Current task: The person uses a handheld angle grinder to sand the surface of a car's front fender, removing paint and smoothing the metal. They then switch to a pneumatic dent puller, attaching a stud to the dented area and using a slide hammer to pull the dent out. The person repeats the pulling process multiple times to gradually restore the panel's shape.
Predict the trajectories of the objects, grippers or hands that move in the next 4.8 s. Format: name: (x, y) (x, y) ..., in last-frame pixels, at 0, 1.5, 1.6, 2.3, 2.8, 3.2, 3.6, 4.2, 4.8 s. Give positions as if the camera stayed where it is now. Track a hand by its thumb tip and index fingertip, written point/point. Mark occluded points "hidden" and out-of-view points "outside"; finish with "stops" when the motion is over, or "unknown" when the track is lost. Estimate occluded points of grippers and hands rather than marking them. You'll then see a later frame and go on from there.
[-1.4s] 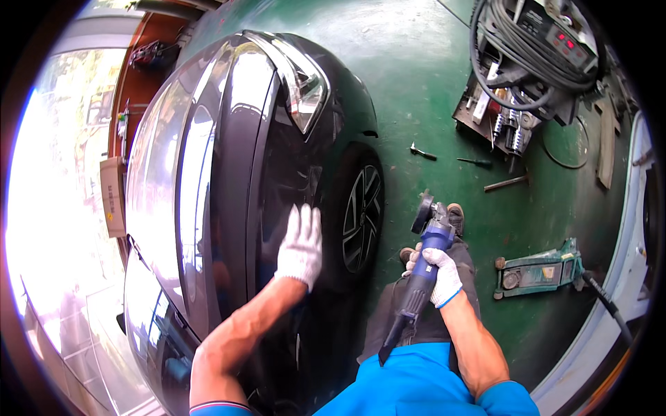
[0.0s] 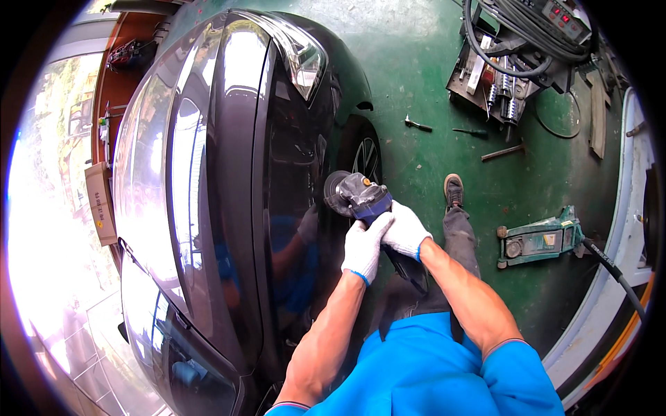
blue angle grinder: (379, 213) (378, 205) (377, 218) (421, 212) (377, 230) (369, 211) (368, 217) (372, 224) (376, 204)
left hand: (387, 217)/(384, 210) (385, 212)/(385, 206) (384, 221)/(383, 214) (325, 242)/(325, 213) (365, 244)/(366, 241) (378, 208)/(375, 211) (375, 210)/(373, 217) (378, 221)/(379, 218) (381, 204)/(382, 199)
right hand: (371, 227)/(376, 206) (374, 220)/(384, 203) (373, 228)/(382, 212) (407, 224)/(417, 209) (369, 240)/(374, 225) (360, 226)/(359, 218) (363, 232)/(360, 227) (367, 240)/(367, 230) (371, 215)/(370, 201)

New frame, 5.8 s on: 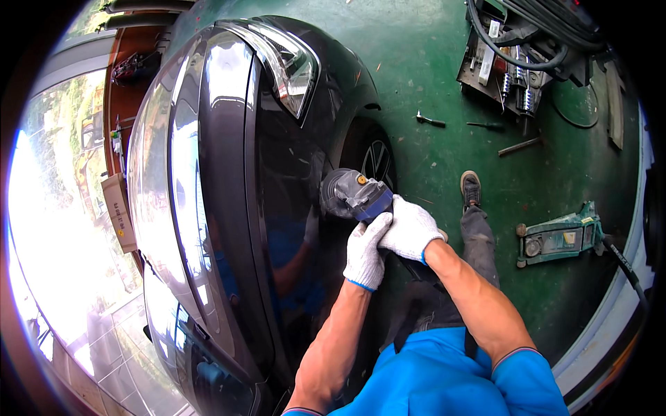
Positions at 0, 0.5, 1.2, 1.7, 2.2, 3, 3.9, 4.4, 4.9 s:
blue angle grinder: (379, 212) (380, 219) (375, 228) (376, 230) (379, 222) (380, 219) (380, 234) (378, 220) (379, 212)
left hand: (387, 217)/(387, 206) (387, 224)/(386, 212) (382, 230)/(383, 226) (380, 230)/(382, 226) (384, 222)/(385, 224) (382, 219)/(390, 220) (381, 239)/(385, 231) (378, 224)/(382, 220) (379, 224)/(383, 220)
right hand: (377, 230)/(391, 209) (378, 236)/(393, 217) (371, 247)/(373, 232) (370, 253)/(369, 237) (375, 241)/(372, 234) (375, 239)/(375, 226) (370, 247)/(374, 231) (372, 233)/(370, 229) (373, 226)/(372, 222)

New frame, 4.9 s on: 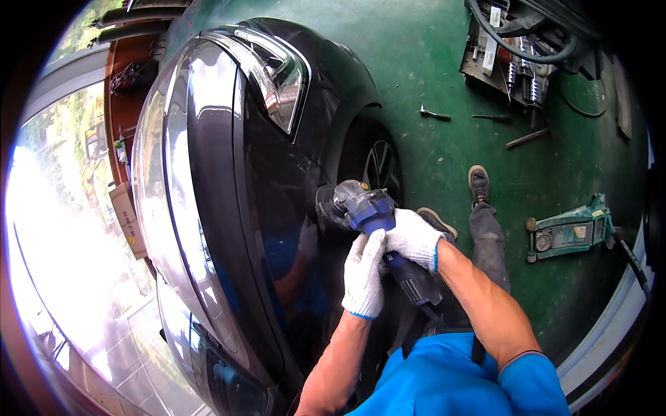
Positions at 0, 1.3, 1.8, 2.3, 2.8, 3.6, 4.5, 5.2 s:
blue angle grinder: (380, 225) (383, 219) (385, 217) (382, 216) (387, 240) (413, 242) (450, 236) (380, 242)
left hand: (379, 239)/(384, 232) (382, 228)/(389, 220) (380, 226)/(390, 222) (379, 225)/(389, 221) (388, 247)/(385, 240) (366, 248)/(349, 224) (377, 264)/(369, 236) (378, 239)/(385, 241)
right hand: (373, 240)/(373, 234) (378, 237)/(386, 212) (378, 237)/(383, 228) (378, 237)/(384, 228) (380, 249)/(381, 245) (402, 253)/(403, 252) (442, 248)/(442, 240) (377, 260)/(373, 253)

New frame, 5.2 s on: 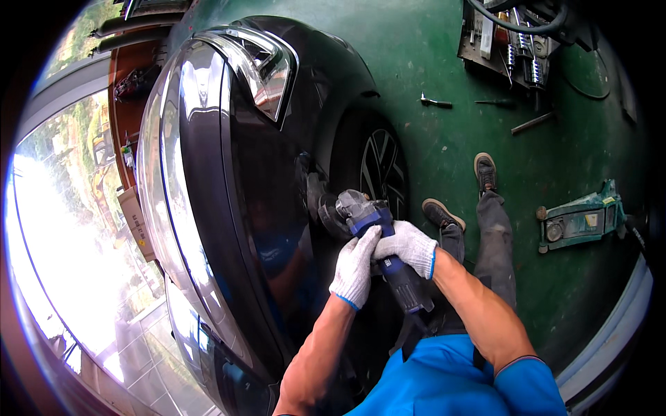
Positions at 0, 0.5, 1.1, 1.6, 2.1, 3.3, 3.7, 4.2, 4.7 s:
blue angle grinder: (377, 232) (377, 228) (378, 224) (397, 240) (381, 234) (377, 224) (378, 224) (372, 205) (372, 202)
left hand: (374, 228)/(383, 230) (374, 225)/(384, 228) (371, 219)/(383, 225) (396, 243)/(404, 233) (383, 241)/(388, 226) (380, 230)/(387, 219) (380, 231)/(387, 221) (382, 213)/(384, 197) (382, 206)/(382, 191)
right hand: (374, 250)/(370, 243) (375, 244)/(371, 242) (375, 243)/(372, 242) (389, 264)/(393, 238) (378, 259)/(390, 221) (371, 248)/(386, 220) (375, 252)/(387, 218) (375, 226)/(395, 197) (377, 216)/(393, 189)

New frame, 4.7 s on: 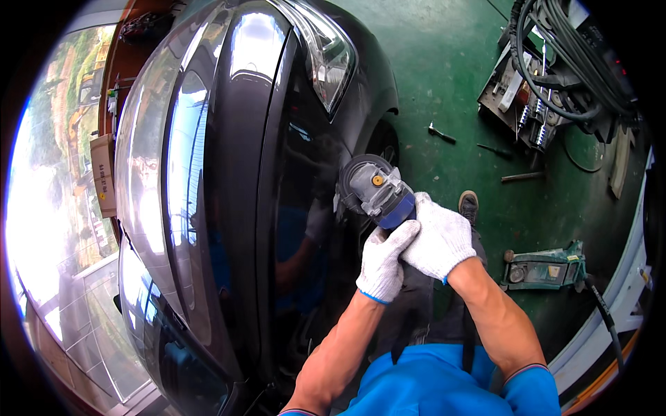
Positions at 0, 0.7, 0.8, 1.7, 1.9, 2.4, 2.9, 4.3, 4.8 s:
blue angle grinder: (400, 217) (398, 223) (400, 223) (397, 204) (396, 203) (398, 198) (399, 198) (397, 207) (401, 207)
left hand: (414, 224)/(410, 209) (412, 232)/(409, 216) (413, 232)/(410, 217) (410, 211)/(409, 198) (409, 211)/(408, 198) (410, 203)/(410, 190) (410, 205)/(411, 193) (408, 217)/(406, 202) (409, 215)/(410, 201)
right hand: (401, 231)/(419, 210) (401, 240)/(419, 219) (402, 240)/(420, 220) (404, 220)/(420, 200) (403, 219)/(420, 199) (403, 213)/(421, 192) (406, 215)/(424, 193) (401, 225)/(417, 205) (402, 225)/(422, 204)

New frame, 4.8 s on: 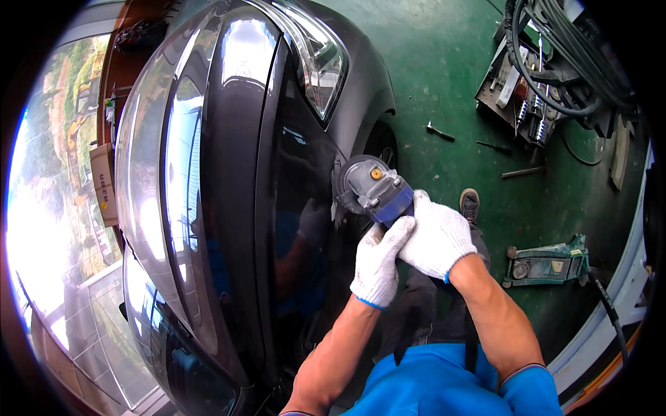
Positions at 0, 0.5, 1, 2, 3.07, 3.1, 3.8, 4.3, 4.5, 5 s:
blue angle grinder: (399, 213) (391, 248) (398, 223) (401, 230) (391, 230) (391, 232) (396, 223) (406, 251) (400, 246) (391, 231)
left hand: (407, 222)/(408, 207) (394, 267)/(377, 245) (409, 255)/(376, 232) (418, 262)/(379, 237) (397, 263)/(370, 232) (399, 265)/(371, 234) (400, 258)/(376, 228) (411, 283)/(385, 256) (405, 282)/(380, 251) (395, 264)/(373, 235)
right hand: (400, 232)/(420, 209) (379, 264)/(377, 253) (394, 239)/(385, 242) (409, 239)/(387, 251) (381, 244)/(374, 235) (381, 246)/(374, 236) (388, 240)/(379, 234) (397, 267)/(390, 260) (392, 264)/(387, 257) (383, 251)/(377, 243)

